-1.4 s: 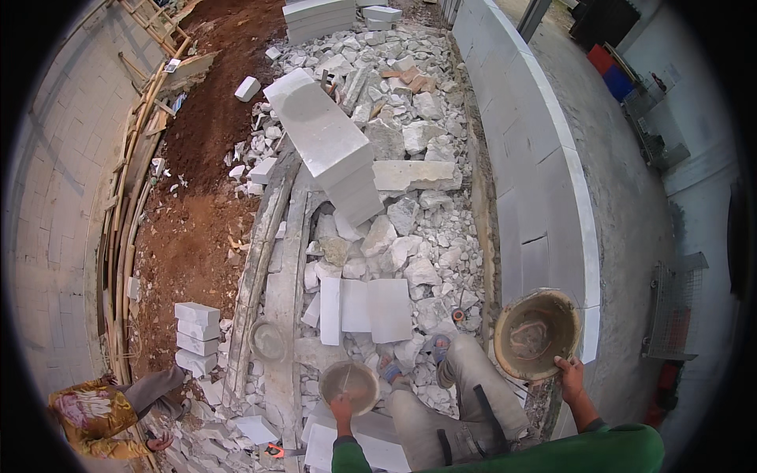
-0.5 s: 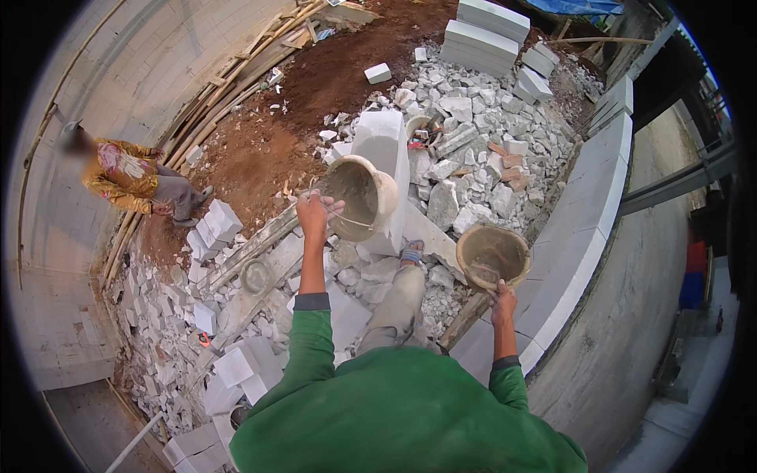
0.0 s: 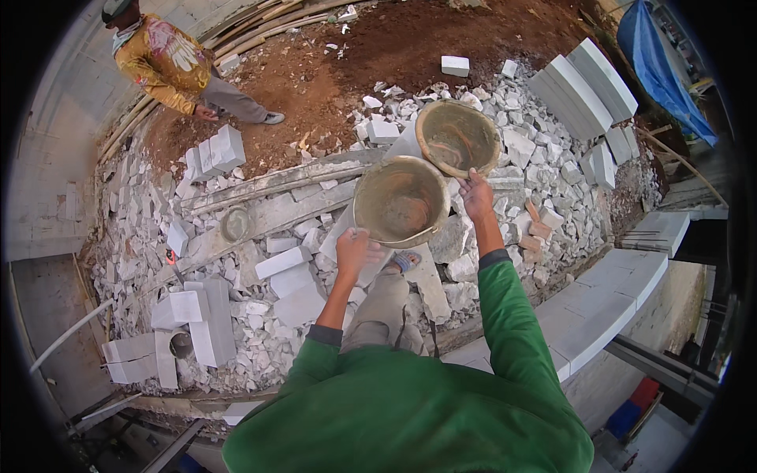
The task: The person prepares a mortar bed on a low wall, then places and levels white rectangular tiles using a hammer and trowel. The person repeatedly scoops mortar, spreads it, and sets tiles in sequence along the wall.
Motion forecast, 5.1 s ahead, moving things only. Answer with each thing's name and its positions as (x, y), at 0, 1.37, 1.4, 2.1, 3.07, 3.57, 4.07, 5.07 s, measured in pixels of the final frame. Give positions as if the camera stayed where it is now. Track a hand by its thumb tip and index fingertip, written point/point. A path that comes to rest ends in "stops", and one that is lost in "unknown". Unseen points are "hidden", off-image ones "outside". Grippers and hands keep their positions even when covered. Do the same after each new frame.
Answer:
brownish-tan empty bucket: (458, 138) (419, 157) (419, 157) hidden hidden hidden hidden hidden
left hand: (366, 230)/(368, 235) (306, 396)/(308, 397) (306, 399)/(309, 399) (274, 419)/(279, 419) (242, 437)/(244, 435) (213, 460)/(207, 451) (198, 451)/(183, 439) (183, 416)/(184, 414)
right hand: (472, 171)/(470, 172) (394, 334)/(399, 331) (393, 335)/(398, 333) (260, 354)/(270, 354) (207, 351)/(214, 350) (205, 337)/(206, 336) (205, 355)/(209, 356) (178, 366)/(182, 365)

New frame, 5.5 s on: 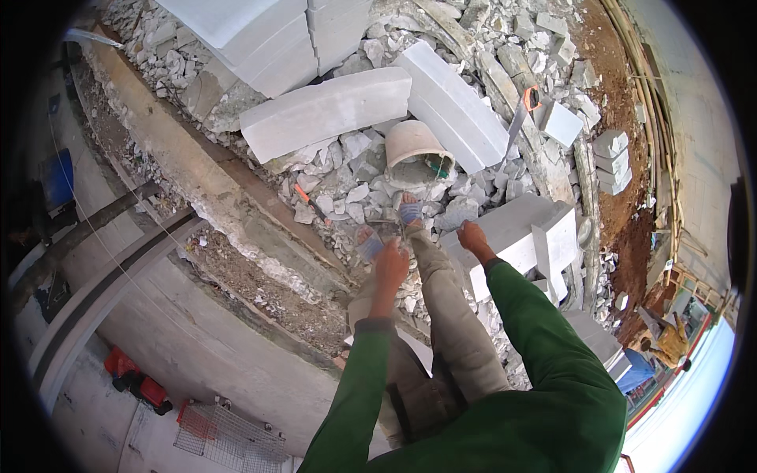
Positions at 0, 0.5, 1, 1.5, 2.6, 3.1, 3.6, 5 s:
pale bucket of grey mortar: (418, 156) (416, 154) (363, 175) (336, 185) (351, 181) (346, 191) (446, 169) (423, 186)
round-bladed trowel with green handle: (436, 167) (420, 162) (372, 175) (364, 184) (414, 140) (393, 154) (498, 144) (367, 93)
long white block with mortared edge: (328, 111) (328, 111) (328, 111) (328, 111) (327, 106) (340, 113) (340, 113) (334, 130)
left hand: (409, 250)/(397, 236) (418, 202)/(414, 216) (373, 191)/(377, 191) (280, 181)/(279, 178) (263, 146)/(251, 156) (303, 198)/(309, 205) (405, 184)/(411, 187) (271, 176)/(273, 173)
right hand: (458, 229)/(463, 227) (430, 178)/(430, 165) (390, 194)/(389, 187) (397, 188)/(390, 178) (427, 154)/(430, 149) (389, 181)/(390, 179) (491, 164)/(494, 164) (376, 112)/(384, 117)

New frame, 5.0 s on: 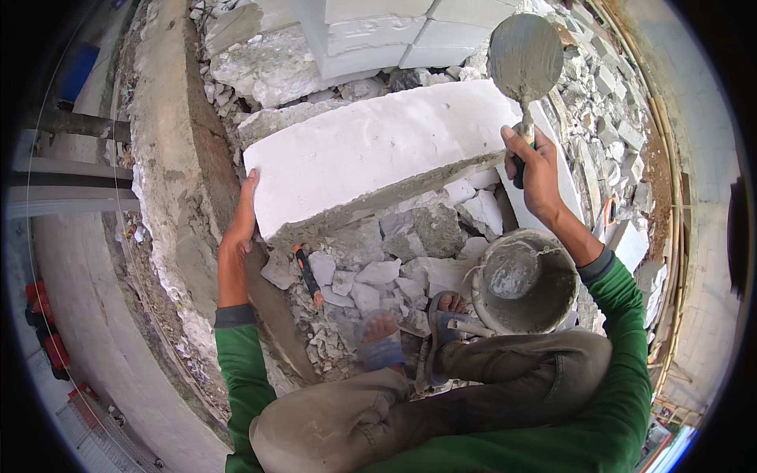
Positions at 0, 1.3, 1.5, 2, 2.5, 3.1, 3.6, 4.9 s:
round-bladed trowel with green handle: (525, 77) (297, 101) (284, 132) (224, 198) (360, 210) (294, 366) (307, 380) (310, 164)
long white block with mortared edge: (381, 160) (384, 90) (384, 91) (377, 83) stops
left hand: (254, 172)/(262, 180) (243, 120)/(275, 139) (242, 129)/(270, 136) (278, 176)/(292, 171) (298, 211)/(305, 205) (411, 288)/(410, 277) (413, 287)/(407, 277) (413, 298)/(401, 282)
right hand: (506, 131)/(511, 148) (292, 145)/(317, 157) (288, 175)/(297, 178) (245, 224)/(258, 238) (379, 225)/(385, 237) (302, 375)/(295, 359) (315, 386)/(308, 371) (331, 171)/(350, 167)

